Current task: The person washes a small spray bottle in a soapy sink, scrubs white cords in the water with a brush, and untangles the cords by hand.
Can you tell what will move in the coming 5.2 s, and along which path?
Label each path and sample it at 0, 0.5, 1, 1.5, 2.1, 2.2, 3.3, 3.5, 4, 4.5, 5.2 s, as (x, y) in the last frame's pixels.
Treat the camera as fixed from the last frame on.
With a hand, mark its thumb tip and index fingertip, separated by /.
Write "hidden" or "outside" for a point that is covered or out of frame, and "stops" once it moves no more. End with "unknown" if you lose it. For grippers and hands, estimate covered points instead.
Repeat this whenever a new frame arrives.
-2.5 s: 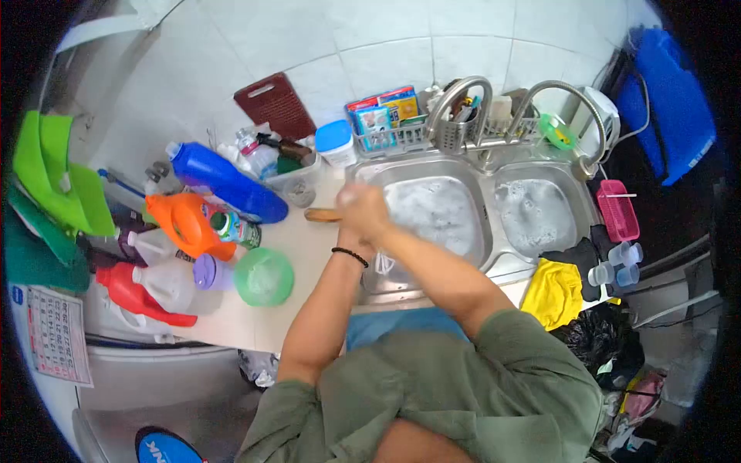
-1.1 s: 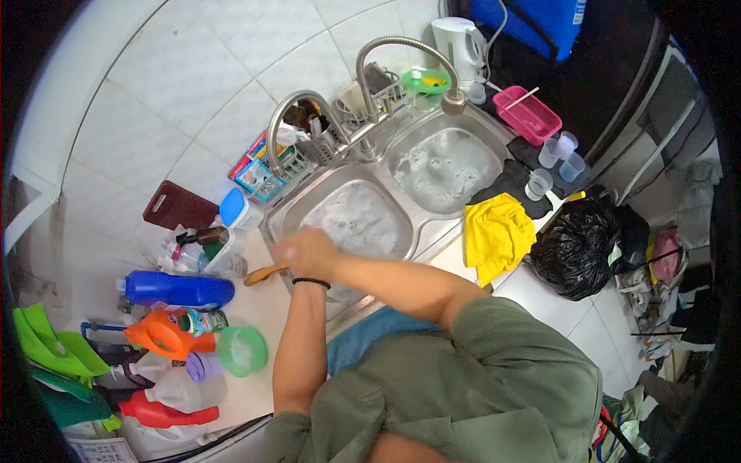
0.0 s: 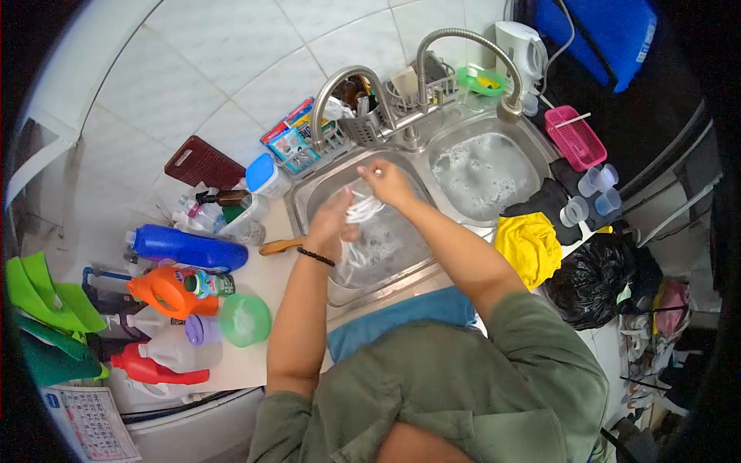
bunch of white shoelaces: (362, 208) (341, 189) (356, 239) (347, 212) (335, 200) (339, 204) (354, 240) (356, 244) (332, 223) (310, 203) (337, 222)
left hand: (350, 191)/(358, 199) (319, 209)/(315, 193) (348, 205)/(350, 222) (327, 176)/(341, 198) (339, 231)/(338, 198) (349, 222)/(343, 192) (331, 205)/(345, 214) (340, 210)/(348, 218) (333, 206)/(343, 215) (280, 179)/(279, 178) (321, 203)/(337, 211)
right hand: (358, 169)/(363, 175) (365, 188)/(365, 186) (321, 203)/(324, 191) (341, 182)/(340, 152) (339, 173)/(336, 186) (333, 183)/(334, 192) (295, 252)/(304, 249) (307, 211)/(312, 209) (322, 204)/(326, 201) (345, 211)/(343, 214) (337, 186)/(337, 178)

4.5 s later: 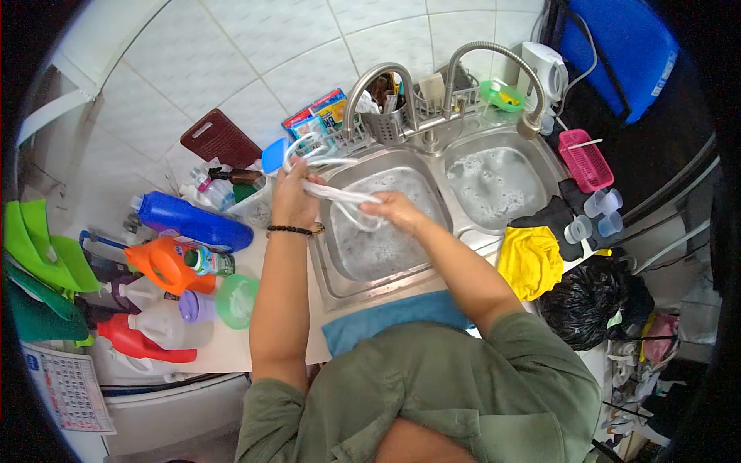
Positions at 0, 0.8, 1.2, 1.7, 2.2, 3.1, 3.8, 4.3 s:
bunch of white shoelaces: (330, 189) (354, 212) (350, 223) (369, 199) (368, 175) (342, 234) (350, 231) (344, 159)
left hand: (304, 160)/(303, 159) (340, 191)/(355, 201) (332, 194)/(343, 201) (348, 183)/(360, 188) (332, 186)/(340, 185) (348, 197)/(361, 198) (350, 195)/(364, 199) (331, 218)/(333, 227)
right hand: (362, 202)/(360, 205) (358, 176)/(359, 168) (323, 223)/(327, 218) (374, 149)/(381, 160) (373, 149)/(369, 151) (333, 226)/(325, 216) (336, 212)/(336, 202) (287, 115)/(311, 126)

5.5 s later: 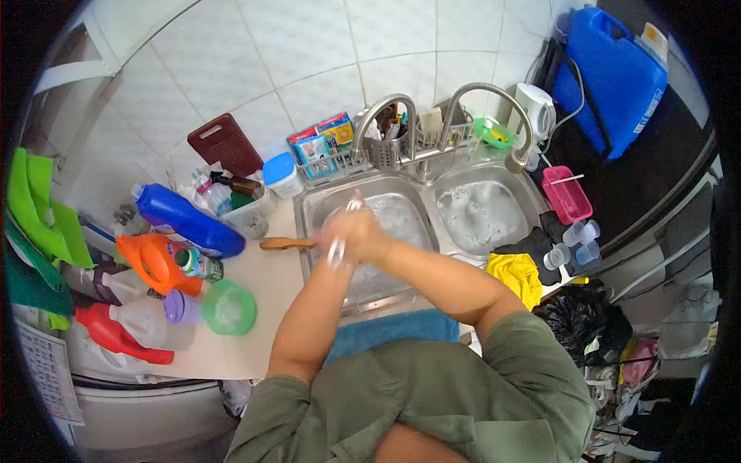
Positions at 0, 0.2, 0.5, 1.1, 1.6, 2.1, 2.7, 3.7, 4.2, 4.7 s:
bunch of white shoelaces: (342, 237) (375, 250) (367, 249) (369, 205) (356, 211) (361, 208) (370, 224) (360, 213) (377, 220) (368, 228)
left hand: (354, 195)/(371, 198) (363, 198)/(375, 206) (360, 207)/(373, 207) (342, 169)/(361, 178) (354, 191)/(365, 197) (359, 175)/(356, 175) (363, 201)/(371, 207) (352, 188)/(364, 196) (361, 207)/(374, 211) (367, 217)/(377, 219)
right hand: (349, 186)/(346, 182) (348, 201)/(348, 194) (346, 207)/(347, 208) (393, 188)/(370, 195) (348, 198)/(351, 203) (371, 186)/(348, 210) (364, 180)/(365, 187) (412, 206)/(387, 208) (391, 193)/(385, 210) (366, 194)/(367, 199)

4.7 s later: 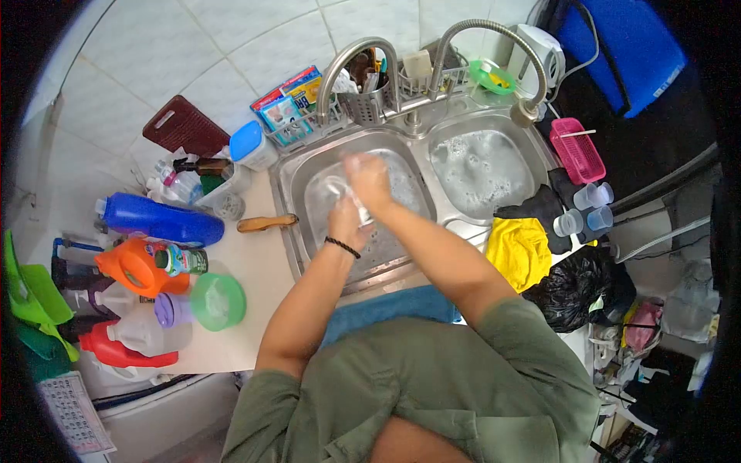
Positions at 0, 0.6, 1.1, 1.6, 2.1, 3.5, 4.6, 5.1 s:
bunch of white shoelaces: (351, 199) (345, 176) (379, 201) (356, 204) (248, 216) (213, 291) (211, 288) (213, 281)
left hand: (349, 186)/(361, 187) (341, 165)/(355, 167) (366, 173)/(376, 177) (342, 177)/(359, 180) (212, 211)/(224, 210) (112, 228)/(123, 224) (141, 244)/(150, 242) (111, 234)/(117, 230)
right hand: (345, 160)/(347, 166) (364, 185)/(349, 177) (363, 198)/(363, 210) (340, 161)/(348, 169) (262, 183)/(258, 199) (155, 226)/(152, 220) (146, 229)/(147, 229) (263, 299)/(267, 300)

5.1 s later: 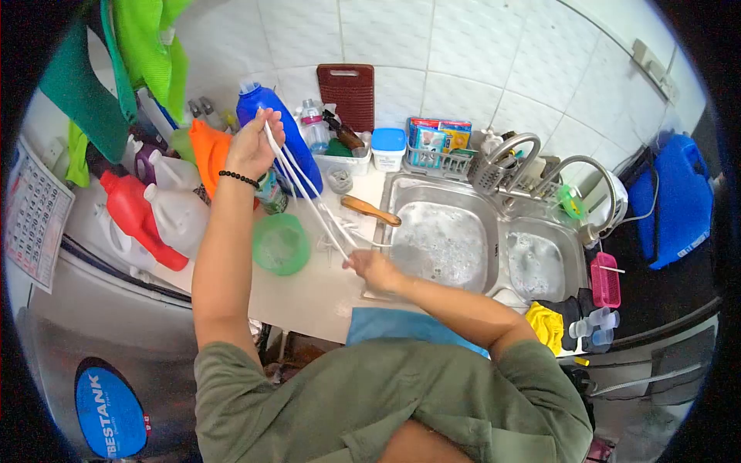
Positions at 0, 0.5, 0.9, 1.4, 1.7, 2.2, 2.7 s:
bunch of white shoelaces: (324, 220) (326, 233) (343, 230) (347, 243) stops
left hand: (260, 110)/(269, 113) (272, 110)/(279, 117) (338, 195)/(342, 206) (321, 167)/(335, 166) (321, 160)/(331, 155) (337, 141)/(345, 137) (329, 131)/(346, 136)
right hand: (349, 264)/(348, 268) (331, 200)/(327, 209) (361, 122)/(345, 126) (348, 188)/(347, 204) (350, 190)/(347, 206) (340, 156)/(333, 176) (344, 159)/(329, 177)

